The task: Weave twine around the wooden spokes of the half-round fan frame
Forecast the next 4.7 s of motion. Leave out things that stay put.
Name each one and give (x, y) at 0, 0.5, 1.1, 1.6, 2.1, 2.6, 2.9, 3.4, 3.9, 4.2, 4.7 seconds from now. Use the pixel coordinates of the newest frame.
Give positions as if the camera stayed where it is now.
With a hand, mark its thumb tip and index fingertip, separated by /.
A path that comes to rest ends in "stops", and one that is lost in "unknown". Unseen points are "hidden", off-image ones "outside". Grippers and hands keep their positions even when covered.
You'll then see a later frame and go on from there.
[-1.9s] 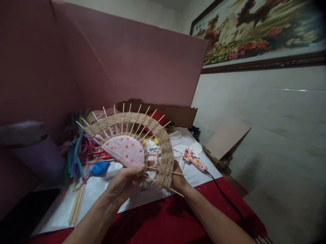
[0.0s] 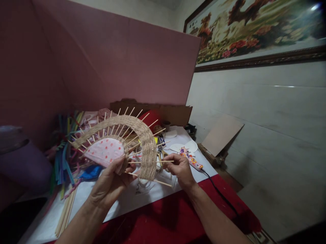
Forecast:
half-round fan frame with wooden spokes and pink dotted center: (117, 142) (116, 142) (119, 142) (124, 144) (111, 141) (113, 142) (110, 141) (111, 138) (123, 142) (120, 143) (128, 149)
jute twine strand: (162, 162) (172, 162) (165, 161) (165, 159) (158, 168) (159, 169) (159, 168) (155, 168) (160, 162) (162, 160) (163, 161)
left hand: (126, 159)/(128, 157) (126, 159)/(128, 157) (129, 161)/(132, 158) (133, 164)/(138, 159) (129, 156)/(133, 151) (131, 157)/(135, 152) (129, 157)/(134, 153) (123, 158)/(127, 155) (126, 159)/(132, 161) (123, 158)/(128, 162) (127, 161)/(130, 168)
right hand: (163, 162)/(163, 162) (176, 160)/(175, 156) (168, 162)/(168, 161) (162, 166)/(165, 168) (161, 172)/(157, 165) (158, 170)/(160, 178) (157, 171)/(156, 173) (158, 172)/(155, 169) (160, 164)/(158, 165) (167, 161)/(162, 161) (167, 163)/(164, 162)

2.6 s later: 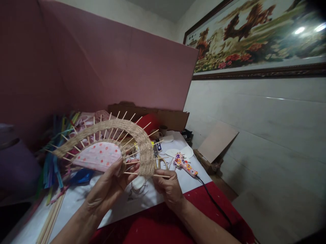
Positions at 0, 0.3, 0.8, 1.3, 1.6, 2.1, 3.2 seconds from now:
half-round fan frame with wooden spokes and pink dotted center: (109, 144) (106, 144) (107, 141) (119, 146) (116, 146) (124, 152) (130, 161)
jute twine strand: (154, 174) (154, 173) (149, 173) (155, 167) (158, 165) (159, 166) (163, 165)
left hand: (126, 161)/(130, 156) (124, 161)/(130, 157) (117, 161)/(122, 159) (120, 163)/(127, 165) (118, 162)/(122, 166) (122, 165)/(124, 172) (123, 167)/(125, 174)
right hand: (153, 175)/(154, 183) (152, 177)/(150, 178) (152, 178)/(149, 175) (155, 169)/(153, 171) (162, 167)/(157, 166) (162, 169)/(160, 167) (164, 165)/(163, 167)

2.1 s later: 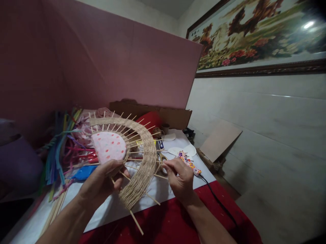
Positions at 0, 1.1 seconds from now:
half-round fan frame with wooden spokes and pink dotted center: (126, 149) (132, 158)

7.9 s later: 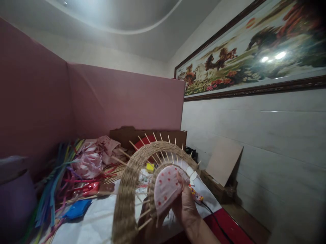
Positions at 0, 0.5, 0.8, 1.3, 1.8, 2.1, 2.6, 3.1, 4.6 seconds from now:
half-round fan frame with wooden spokes and pink dotted center: (156, 178) (159, 181) (158, 184) (157, 188) (157, 189) (157, 189) (158, 190) (158, 192) (164, 187)
jute twine strand: hidden hidden hidden hidden (120, 174) (120, 177) (121, 178) (123, 178) (124, 183)

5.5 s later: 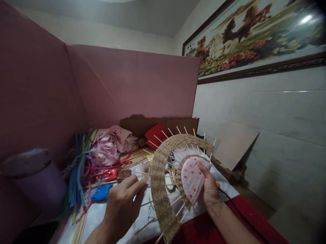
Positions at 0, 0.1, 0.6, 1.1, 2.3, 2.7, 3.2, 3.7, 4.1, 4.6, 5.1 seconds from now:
half-round fan frame with wooden spokes and pink dotted center: (181, 173) (182, 173) (183, 173) (185, 172) hidden (186, 165) (188, 165) (188, 165) (188, 164) (190, 161) (192, 158)
jute twine strand: (146, 177) (148, 176) (149, 180) (150, 180) (151, 184) (152, 181) (155, 182) (156, 189) (156, 189) (155, 183) (154, 186)
left hand: (144, 185)/(148, 180) (145, 185)/(149, 180) (142, 185)/(150, 178) (136, 171)/(151, 180) (155, 197)/(155, 185) (154, 194)/(152, 184) (152, 194)/(155, 192) (149, 188)/(159, 194) (142, 178)/(159, 193) (150, 186)/(153, 200) (153, 197)/(154, 190)

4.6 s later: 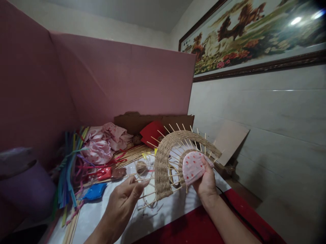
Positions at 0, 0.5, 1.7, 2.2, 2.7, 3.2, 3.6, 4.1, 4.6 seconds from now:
left hand: (144, 184)/(147, 198) (147, 195)/(149, 188) (149, 199)/(156, 186) (149, 197)/(150, 187) (142, 184)/(146, 202) (136, 176)/(148, 189) (143, 188)/(149, 182) (154, 194)/(157, 188) (151, 195)/(153, 198)

